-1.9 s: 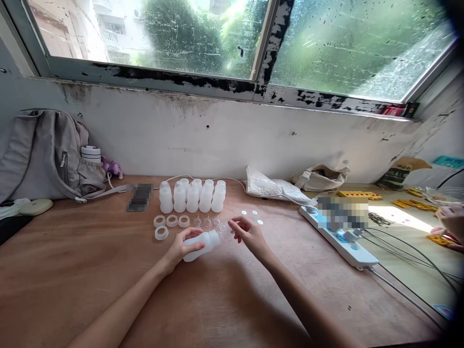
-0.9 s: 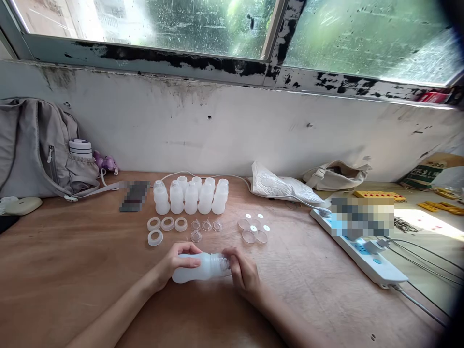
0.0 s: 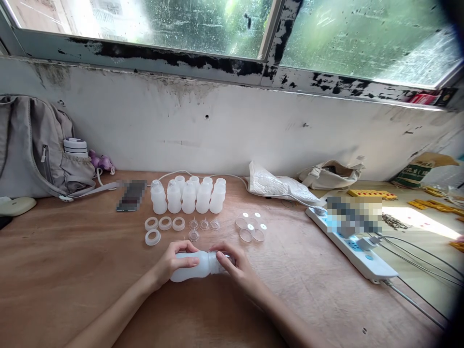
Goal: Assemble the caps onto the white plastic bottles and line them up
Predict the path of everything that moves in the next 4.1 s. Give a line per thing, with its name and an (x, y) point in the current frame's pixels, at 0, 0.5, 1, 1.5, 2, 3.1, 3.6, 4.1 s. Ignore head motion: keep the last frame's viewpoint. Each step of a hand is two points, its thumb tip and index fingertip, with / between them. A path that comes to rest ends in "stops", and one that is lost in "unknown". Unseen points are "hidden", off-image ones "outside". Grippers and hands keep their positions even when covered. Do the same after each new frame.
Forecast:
white baby bottle with collar and nipple: (195, 266) (197, 269) (201, 277) (203, 278) (202, 252) (232, 189) stops
clear plastic bottle cap: (224, 263) (225, 265) (228, 275) (229, 276) (223, 240) (235, 176) stops
left hand: (199, 261)/(200, 258) (201, 266)/(199, 262) (200, 258)/(205, 267) (201, 264)/(207, 270) (193, 249)/(197, 241) (183, 236)/(186, 233) (184, 238)/(188, 235) (175, 235)/(182, 229)
right hand: (217, 252)/(210, 253) (219, 246)/(212, 257) (220, 251)/(216, 264) (220, 252)/(218, 264) (221, 237)/(220, 233) (233, 178)/(235, 170) (234, 180)/(236, 173) (238, 187)/(241, 178)

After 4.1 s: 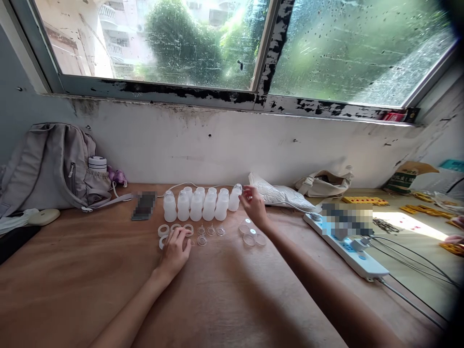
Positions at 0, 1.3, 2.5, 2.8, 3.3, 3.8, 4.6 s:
white screw collar ring: (163, 243) (206, 245) (214, 253) (215, 255) (214, 261) (212, 264) (212, 255)
clear silicone nipple: (202, 240) (222, 242) (216, 252) (217, 255) (215, 260) (212, 262) (213, 256)
left hand: (187, 240)/(193, 235) (208, 252)/(208, 237) (213, 261)/(212, 247) (213, 265)/(215, 244) (213, 258)/(214, 258) (210, 262)/(210, 263) (210, 255)/(211, 253)
right hand: (240, 196)/(243, 188) (223, 244)/(219, 236) (223, 248)/(218, 246) (219, 253)/(216, 251) (218, 258)/(214, 256) (214, 259)/(213, 260) (215, 256)/(214, 251)

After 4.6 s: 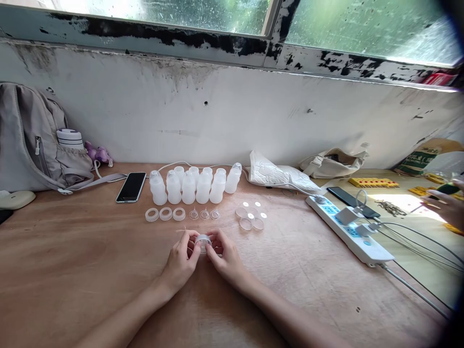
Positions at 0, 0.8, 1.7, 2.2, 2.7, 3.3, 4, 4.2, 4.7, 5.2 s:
white screw collar ring: (203, 243) (205, 245) (203, 245) (203, 246) (203, 247) (204, 254) (195, 252) (195, 251) (199, 249) (196, 247)
clear silicone nipple: (204, 245) (205, 248) (204, 248) (204, 248) (204, 249) (204, 255) (203, 247) stops
left hand: (200, 244)/(202, 241) (202, 250)/(202, 241) (200, 250)/(201, 244) (201, 251)/(202, 244) (201, 251)/(202, 246) (201, 251)/(200, 254) (202, 247)/(199, 244) (204, 245)/(200, 242) (203, 245)/(203, 244) (206, 251)/(204, 246)
right hand: (206, 245)/(206, 239) (208, 251)/(207, 243) (205, 250)/(206, 244) (204, 250)/(206, 245) (204, 250)/(205, 244) (204, 249)/(207, 251) (209, 238)/(206, 238) (206, 244)/(206, 244) (211, 238)/(212, 242) (209, 241)/(210, 248)

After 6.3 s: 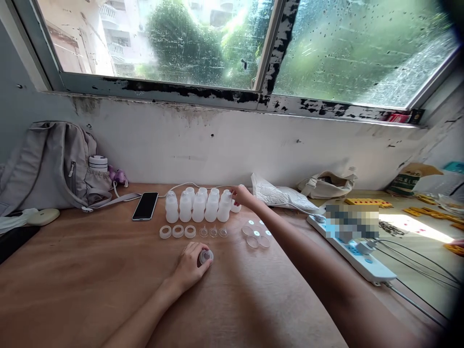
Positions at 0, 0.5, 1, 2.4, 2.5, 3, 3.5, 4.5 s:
white screw collar ring: (205, 258) (205, 250) (196, 238) (207, 245) stops
clear silicone nipple: (206, 255) (203, 249) (190, 237) (199, 243) stops
white plastic bottle: (226, 196) (237, 171) (222, 246) (230, 247) stops
left hand: (210, 260)/(210, 254) (207, 252)/(209, 244) (195, 236)/(195, 231) (204, 245)/(201, 241) (204, 245)/(201, 241) (206, 243)/(203, 237) (208, 248)/(205, 238) (207, 246)/(206, 242)
right hand: (230, 197)/(228, 196) (248, 172)/(247, 172) (231, 237)/(229, 238) (232, 260)/(228, 241) (233, 260)/(228, 241) (228, 260)/(224, 243) (230, 258)/(225, 241) (229, 263)/(227, 244)

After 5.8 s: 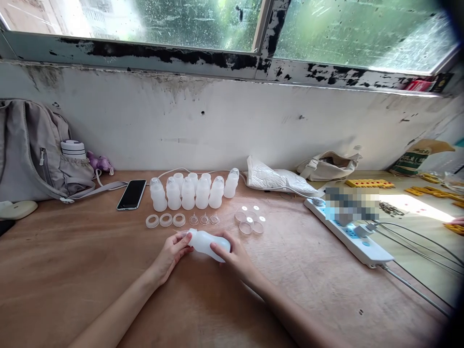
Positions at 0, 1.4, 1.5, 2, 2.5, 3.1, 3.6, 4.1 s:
white screw collar ring: (192, 238) (175, 246) (174, 252) (175, 261) (208, 217) (200, 223) (181, 225) (196, 226)
clear silicone nipple: (185, 235) (169, 239) (167, 244) (165, 252) (206, 207) (196, 215) (180, 216) (201, 218)
white plastic bottle: (211, 246) (194, 265) (194, 271) (199, 287) (215, 239) (210, 244) (184, 249) (185, 248)
clear plastic bottle cap: (246, 228) (246, 228) (246, 228) (246, 228) (246, 228) (246, 228) (240, 229) (235, 229)
left hand: (190, 232)/(197, 232) (190, 240)/(188, 244) (189, 246)/(186, 252) (192, 259)/(189, 261) (143, 209)/(140, 202) (192, 245)/(194, 233) (189, 245)/(191, 243) (193, 245)/(187, 233)
right hand: (212, 245)/(211, 242) (189, 283)/(194, 267) (187, 290)/(193, 279) (204, 284)/(189, 300) (216, 237)/(208, 240) (206, 254)/(207, 242) (234, 224)/(234, 220) (236, 228)/(235, 222)

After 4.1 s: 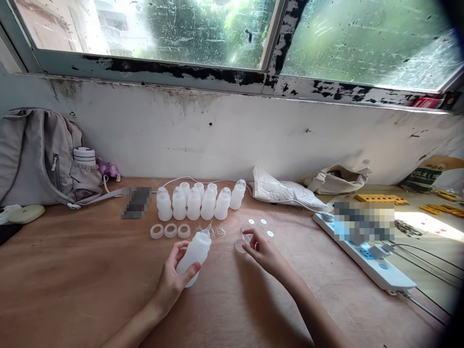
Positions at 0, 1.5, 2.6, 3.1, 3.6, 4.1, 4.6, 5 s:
white screw collar ring: (203, 240) (217, 270) (228, 299) (222, 283) (220, 244) (240, 164) (225, 189) (224, 190)
clear silicone nipple: (208, 231) (226, 269) hidden hidden hidden hidden hidden hidden
white plastic bottle: (191, 263) (195, 274) (204, 303) (200, 285) (199, 248) (232, 174) (223, 196) (224, 197)
clear plastic bottle cap: (242, 244) (228, 269) (238, 298) (231, 283) (230, 244) (245, 159) (226, 182) (226, 183)
left hand: (200, 260)/(193, 247) (202, 271)/(201, 263) (194, 298)/(208, 292) (193, 269)/(202, 273) (182, 246)/(185, 240) (180, 242)/(187, 242) (189, 254)/(193, 246) (185, 250)/(189, 238)
right hand: (243, 242)/(242, 235) (226, 256)/(221, 264) (235, 282)/(227, 295) (228, 266)/(226, 284) (230, 243)/(224, 235) (240, 162)/(245, 154) (224, 181)/(227, 177) (223, 184)/(226, 178)

